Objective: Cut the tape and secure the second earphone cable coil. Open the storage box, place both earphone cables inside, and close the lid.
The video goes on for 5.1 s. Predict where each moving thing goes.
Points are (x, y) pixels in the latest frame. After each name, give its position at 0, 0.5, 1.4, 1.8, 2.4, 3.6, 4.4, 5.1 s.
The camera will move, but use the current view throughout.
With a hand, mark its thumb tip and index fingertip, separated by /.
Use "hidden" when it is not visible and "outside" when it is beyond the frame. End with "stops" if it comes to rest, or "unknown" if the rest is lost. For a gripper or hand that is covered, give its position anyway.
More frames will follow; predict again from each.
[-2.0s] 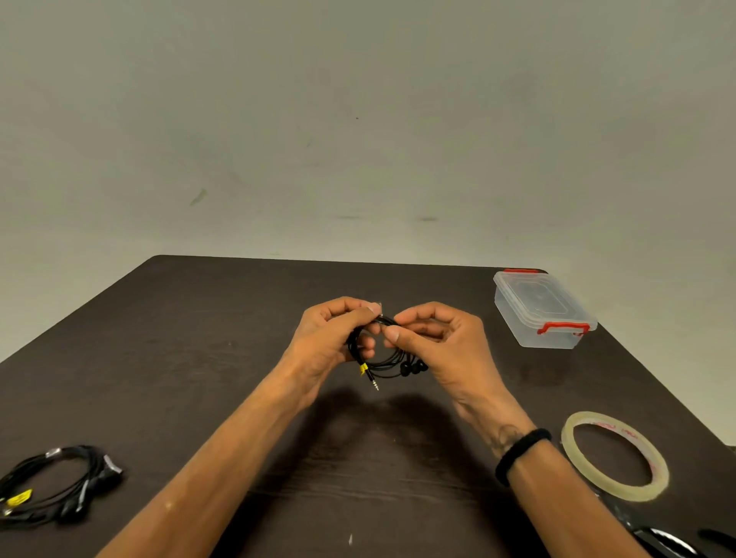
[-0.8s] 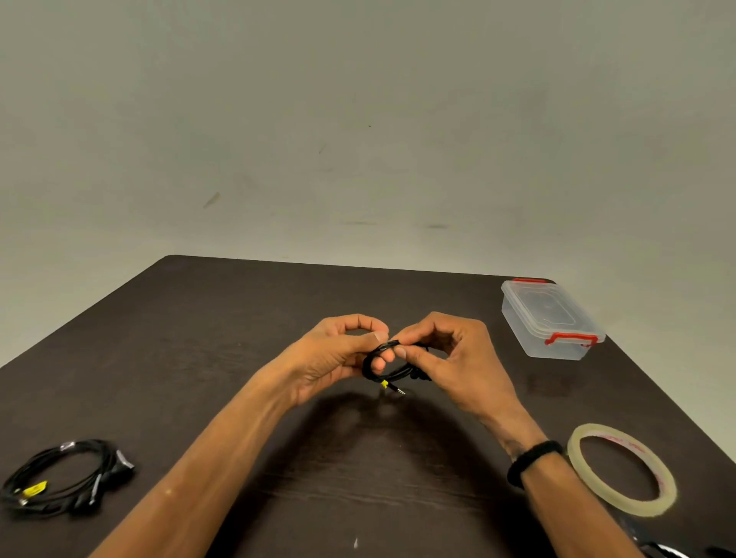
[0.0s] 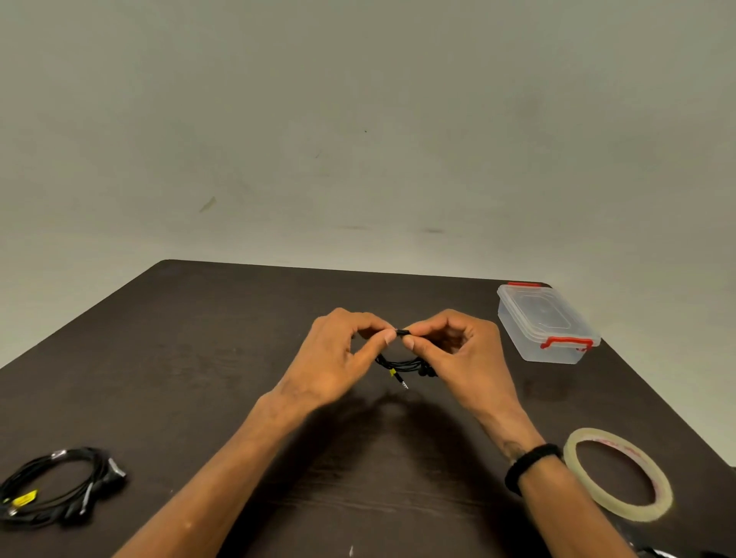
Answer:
small black earphone coil with yellow tag: (403, 357) (382, 362) (228, 404) (167, 411) (164, 429) stops
clear plastic box with red latches: (546, 333) (546, 333) (546, 333) (546, 333) (546, 333) (546, 336) (394, 394) (377, 523)
clear plastic lid: (547, 313) (547, 313) (547, 313) (547, 313) (547, 313) (552, 314) (399, 369) (377, 500)
left hand: (393, 333)/(397, 331) (376, 317)/(381, 347) (195, 378)/(190, 376) (132, 392)/(129, 395) (191, 378)/(190, 378) (535, 326)/(535, 318) (341, 338)/(333, 360) (280, 462)/(287, 485)
right hand: (405, 342)/(410, 335) (389, 357)/(398, 337) (235, 394)/(245, 399) (179, 397)/(198, 398) (259, 375)/(277, 379) (570, 328)/(581, 341) (466, 371)/(462, 376) (472, 478)/(461, 482)

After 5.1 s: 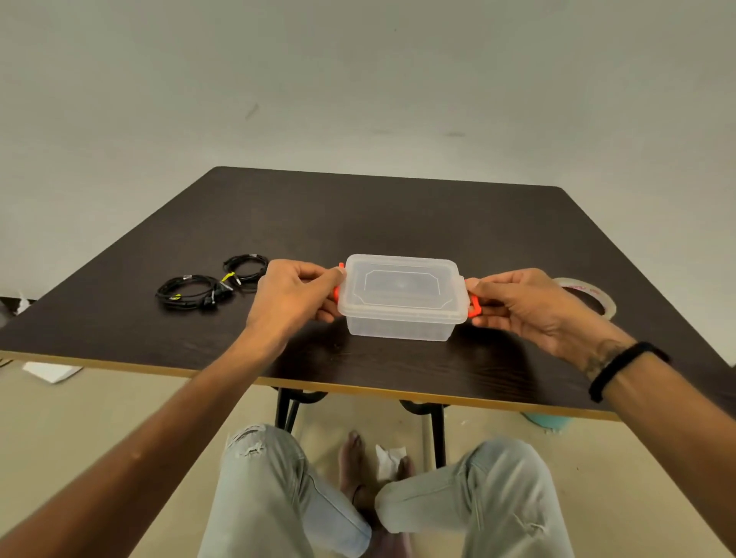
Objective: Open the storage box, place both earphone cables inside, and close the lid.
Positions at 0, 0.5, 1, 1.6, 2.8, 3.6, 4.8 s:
clear plastic lid: (403, 286) (403, 286) (404, 283) (405, 282) (458, 235) (421, 241) (421, 241)
left hand: (338, 270)/(343, 285) (333, 269)/(344, 290) (341, 265)/(347, 269) (347, 260)/(349, 271) (413, 221)/(406, 241) (185, 304)/(190, 285) (165, 295)/(171, 286)
right hand: (468, 287)/(460, 293) (464, 298)/(460, 299) (465, 273)/(464, 286) (462, 273)/(465, 285) (488, 254)/(501, 250) (294, 245)/(301, 233) (247, 273)/(234, 264)

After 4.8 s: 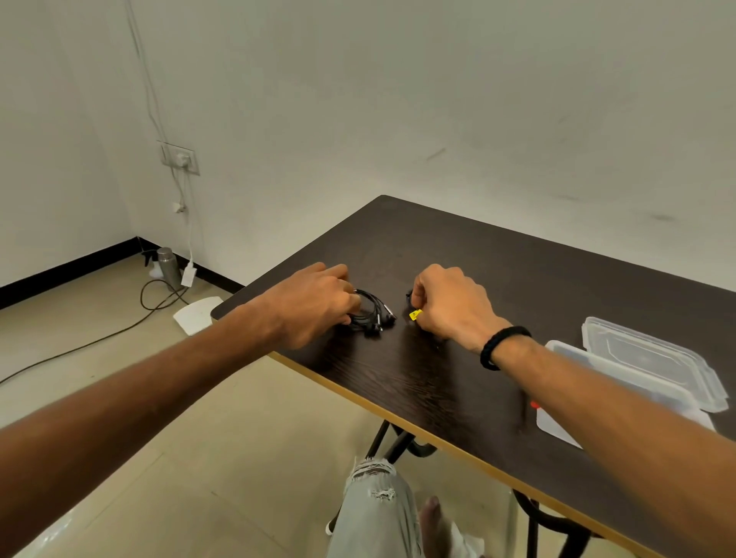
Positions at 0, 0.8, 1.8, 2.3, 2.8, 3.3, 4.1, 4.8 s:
small black earphone coil with yellow tag: (416, 308) (502, 264) (680, 377) (644, 398) (621, 407) (612, 411) stops
black earphone coil with yellow tag: (366, 312) (441, 264) (617, 374) (605, 382) (579, 398) (572, 395) (586, 400) (586, 400)
clear plastic lid: (652, 362) (652, 362) (652, 362) (652, 362) (652, 362) (652, 362) (652, 362) (714, 347)
left hand: (358, 317)/(360, 308) (436, 264)/(427, 260) (612, 376)/(612, 363) (599, 387)/(592, 376) (577, 402)/(581, 394) (588, 370)/(583, 370) (599, 302)/(587, 320) (596, 288)/(592, 310)
right hand: (426, 315)/(417, 303) (513, 277)/(506, 265) (670, 366)/(687, 356) (641, 399)/(645, 386) (655, 428)/(639, 414) (651, 387)/(611, 378) outside/(722, 364) outside

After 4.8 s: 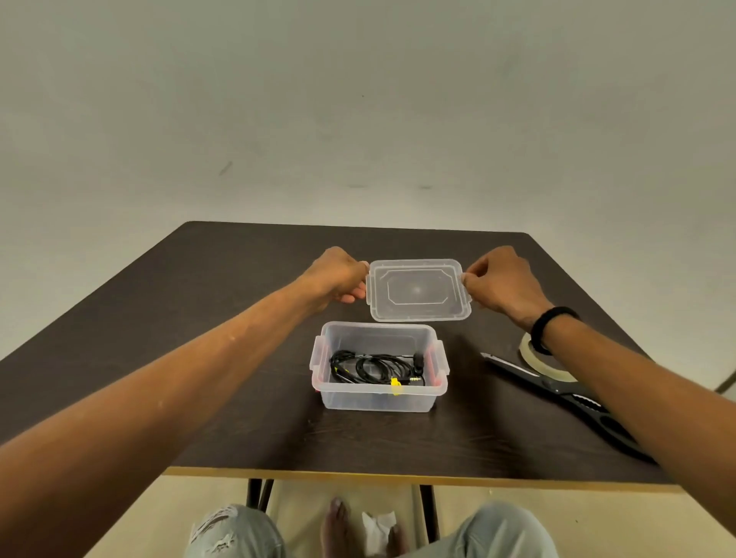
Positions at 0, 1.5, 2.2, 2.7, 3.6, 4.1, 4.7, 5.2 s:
small black earphone coil with yellow tag: (393, 369) (393, 369) (393, 369) (393, 369) (393, 369) (384, 298) (372, 229) (367, 236)
black earphone coil with yellow tag: (354, 367) (354, 367) (354, 367) (354, 367) (354, 367) (358, 297) (354, 227) (351, 234)
clear plastic box with red latches: (379, 369) (379, 369) (379, 369) (379, 369) (381, 374) (372, 292) (365, 230) (361, 238)
clear plastic lid: (417, 290) (376, 361) (378, 350) (376, 352) (378, 354) (370, 268) (364, 210) (359, 220)
left hand: (364, 264)/(368, 282) (336, 378)/(315, 341) (333, 405)/(320, 351) (330, 386)/(325, 363) (331, 344)/(313, 329) (335, 256)/(324, 245) (347, 214)/(329, 203) (346, 226)/(329, 217)
right hand: (469, 280)/(467, 292) (445, 381)/(450, 344) (449, 386)/(448, 353) (430, 390)/(433, 361) (426, 356)/(441, 339) (414, 272)/(412, 271) (390, 212)/(394, 213) (387, 219)/(393, 219)

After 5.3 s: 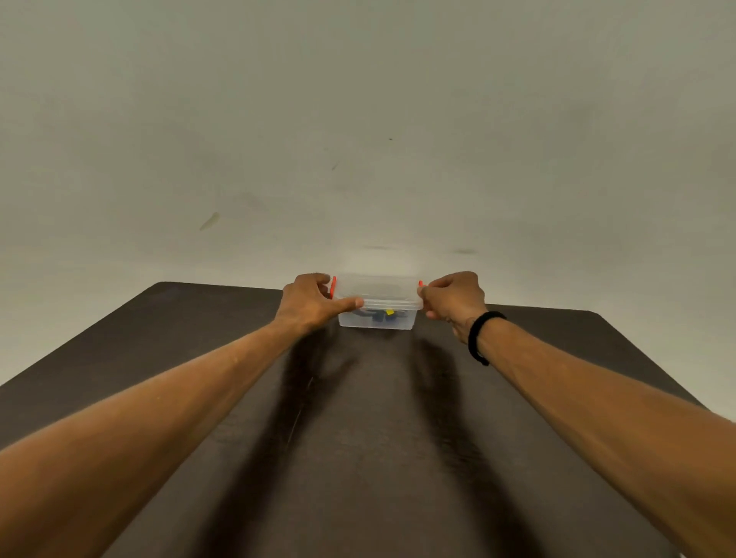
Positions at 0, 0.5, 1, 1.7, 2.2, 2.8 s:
small black earphone coil with yellow tag: (389, 314) (398, 320) (411, 329) stops
black earphone coil with yellow tag: (367, 314) (374, 320) (383, 327) stops
clear plastic box with red latches: (377, 309) (356, 298) stops
left hand: (362, 303)/(330, 281) (481, 352)/(476, 344) outside outside (715, 451)/(665, 418) (678, 498)/(648, 470)
right hand: (419, 289)/(427, 292) (530, 314)/(532, 315) outside outside outside outside

